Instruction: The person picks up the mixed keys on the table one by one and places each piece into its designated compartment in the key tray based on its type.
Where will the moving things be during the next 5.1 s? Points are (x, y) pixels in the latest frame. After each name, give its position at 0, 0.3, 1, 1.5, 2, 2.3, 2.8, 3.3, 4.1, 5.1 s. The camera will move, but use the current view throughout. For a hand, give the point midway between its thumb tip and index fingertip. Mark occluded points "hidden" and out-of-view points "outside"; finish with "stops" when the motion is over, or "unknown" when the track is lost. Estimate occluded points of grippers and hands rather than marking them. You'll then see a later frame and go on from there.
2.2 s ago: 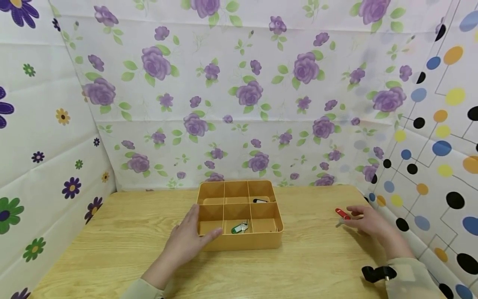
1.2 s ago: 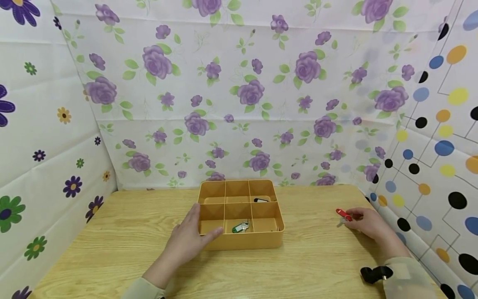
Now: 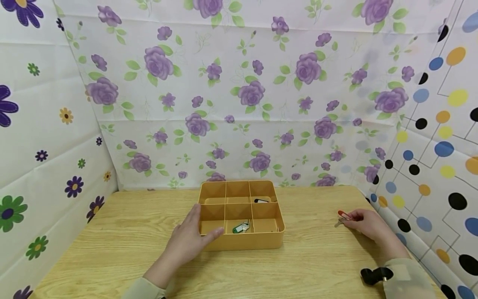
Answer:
key with red tag: (344, 217) (344, 215) (338, 207) (334, 201) (333, 198) (333, 198) (327, 198) (317, 192) (283, 184) (254, 190)
right hand: (340, 218) (340, 216) (334, 208) (331, 201) (330, 197) (329, 197) (327, 197) (316, 191) (285, 186) (255, 191)

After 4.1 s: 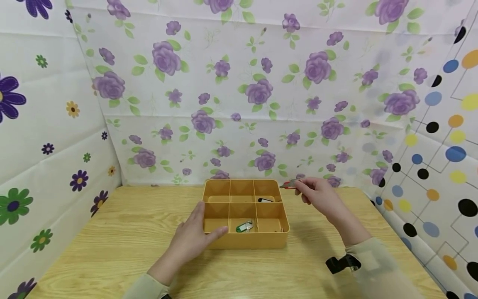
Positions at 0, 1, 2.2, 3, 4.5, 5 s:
key with red tag: (289, 184) (259, 190) (232, 210) (224, 216) (226, 228) (226, 228)
right hand: (291, 186) (261, 191) (233, 207) (225, 212) (252, 202) (269, 208)

